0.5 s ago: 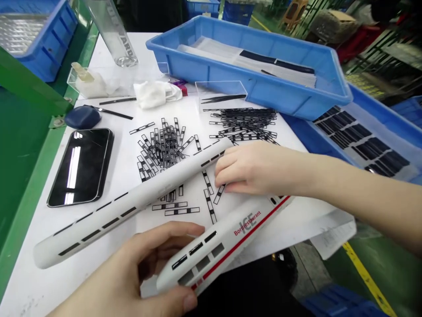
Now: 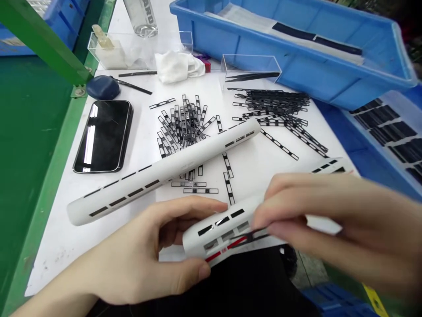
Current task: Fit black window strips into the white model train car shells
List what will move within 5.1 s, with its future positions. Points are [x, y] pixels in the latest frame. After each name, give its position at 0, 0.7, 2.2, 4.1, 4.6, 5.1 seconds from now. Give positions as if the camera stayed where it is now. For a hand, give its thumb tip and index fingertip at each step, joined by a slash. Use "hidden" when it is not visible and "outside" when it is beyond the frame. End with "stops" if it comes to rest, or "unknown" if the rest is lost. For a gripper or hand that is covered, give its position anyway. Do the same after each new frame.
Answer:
white model train car shell: [264, 211] [276, 213] [271, 200] hidden [280, 214] [277, 215]
short black window frame strip: [234, 199] [222, 250] [239, 237] hidden [227, 236] [218, 248]
solid black window strip: hidden hidden hidden outside [326, 246] [255, 236]
left hand: [207, 265]/[226, 210] [216, 267]/[233, 218] [221, 240]/[226, 213] unknown

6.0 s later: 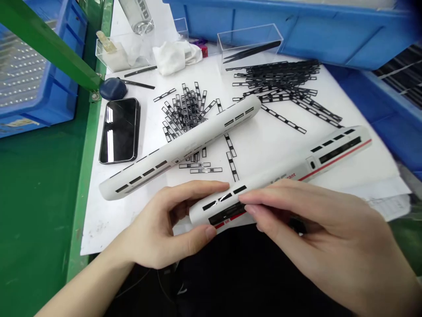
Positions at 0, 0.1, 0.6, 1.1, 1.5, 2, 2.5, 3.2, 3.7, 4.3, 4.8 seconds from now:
white model train car shell: [280, 182] [279, 182] [289, 180] [313, 130] [311, 129] [312, 136] [318, 119] [306, 119] [296, 111] [291, 110] [278, 101]
solid black window strip: [228, 213] [227, 213] [235, 208] [236, 205] [238, 202] [240, 200] [236, 204] [237, 199] [231, 198] [230, 195] [228, 191]
left hand: [213, 232]/[233, 189] [213, 233]/[233, 189] [224, 217]/[231, 190] [223, 222]/[225, 183] [224, 224]/[228, 178] [227, 217]/[228, 175] [226, 216]/[226, 177] [225, 213]/[227, 173] [222, 211]/[223, 172] [222, 206]/[223, 171] [219, 217]/[220, 168]
right hand: [256, 204]/[243, 210] [255, 202]/[241, 208] [246, 202]/[251, 202] [221, 219]/[233, 192] [228, 212]/[231, 182] [223, 204]/[230, 187] [237, 192]/[245, 178] [244, 184]/[247, 180] [239, 182]/[234, 174] [227, 194]/[233, 168] [221, 189]/[225, 165]

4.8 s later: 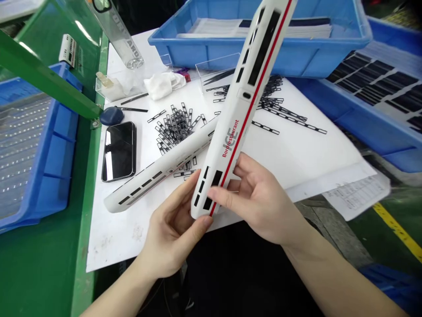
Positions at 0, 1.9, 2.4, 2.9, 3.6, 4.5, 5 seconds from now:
white model train car shell: [168, 165] [168, 165] [165, 166] [195, 111] [154, 103] [259, 159] [259, 152]
short black window frame strip: hidden hidden hidden hidden hidden [295, 185] [223, 180]
right hand: [206, 187]/[208, 168] [224, 264]/[209, 245] [200, 155]/[179, 141] [254, 162]/[256, 133] [247, 168]/[238, 161] [309, 184]/[304, 180] [238, 173]/[231, 171]

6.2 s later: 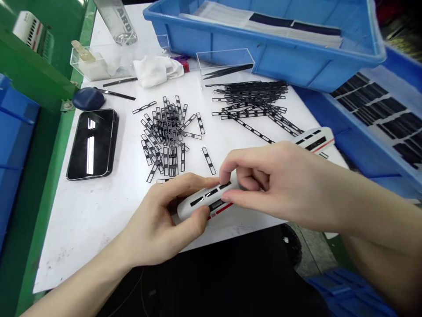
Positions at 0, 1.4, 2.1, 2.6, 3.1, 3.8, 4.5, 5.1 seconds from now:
white model train car shell: [258, 176] hidden hidden [252, 175] [260, 173] [262, 177] [263, 177] [304, 150]
solid black window strip: hidden [406, 152] outside [250, 176] [214, 201] [215, 207] [219, 201] [203, 211]
right hand: [228, 190]/[227, 192] [399, 133]/[401, 132] [421, 132]/[400, 130] [259, 172]/[258, 158] [233, 200]/[230, 189] [233, 201]/[229, 202] [223, 199]/[230, 183] [192, 215]/[205, 190]

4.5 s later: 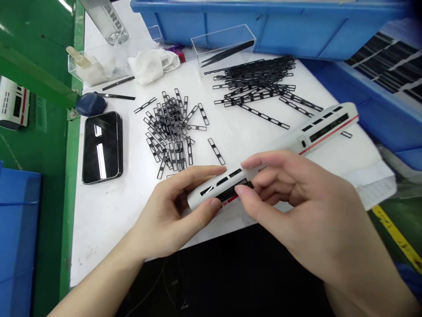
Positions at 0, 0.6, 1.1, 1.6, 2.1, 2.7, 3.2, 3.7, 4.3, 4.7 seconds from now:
white model train car shell: [277, 160] [329, 120] [296, 110] [284, 101] [282, 96] [272, 90] [275, 90] [242, 79] [245, 73] [254, 57]
solid black window strip: [232, 190] [217, 201] [216, 194] [208, 190] [205, 187] [205, 181] [208, 189] [207, 176] [209, 174] [211, 173]
left hand: [222, 201]/[230, 173] [207, 207]/[199, 159] [213, 211]/[210, 169] [208, 200]/[202, 160] [208, 200]/[202, 160] [206, 196]/[203, 158] [210, 206]/[213, 159] [209, 206]/[205, 154] stops
right hand: [236, 188]/[242, 170] [207, 206]/[218, 179] [206, 197]/[207, 176] [205, 179]/[207, 175] [207, 179]/[205, 174] [211, 166]/[209, 161] [211, 169]/[214, 155] [206, 171]/[206, 157] [198, 184]/[194, 159] [194, 200]/[192, 160]

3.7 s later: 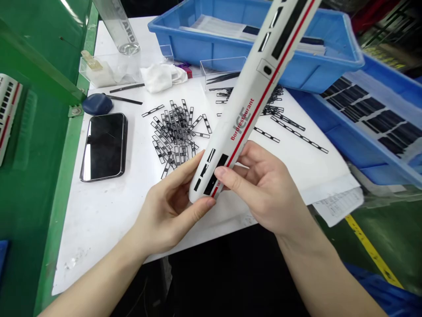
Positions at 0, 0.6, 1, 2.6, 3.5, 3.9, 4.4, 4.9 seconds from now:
white model train car shell: [252, 99] [253, 95] [260, 85] [247, 190] [220, 198] [217, 210] [200, 209] [205, 211]
long black window frame strip: hidden hidden hidden [272, 120] [250, 123] [267, 135] [281, 168] [247, 181]
left hand: [216, 202]/[217, 154] [216, 201]/[215, 152] [217, 203]/[217, 152] [199, 215]/[205, 178] [209, 213]/[204, 176] [222, 216]/[221, 202] [235, 212]/[237, 179] [232, 224]/[239, 186]
right hand: [216, 169]/[217, 158] [207, 182]/[205, 159] [204, 195]/[203, 160] [328, 191]/[305, 190] [252, 124]/[241, 127] [291, 136]/[274, 141] [283, 165]/[275, 177] [256, 176]/[248, 186]

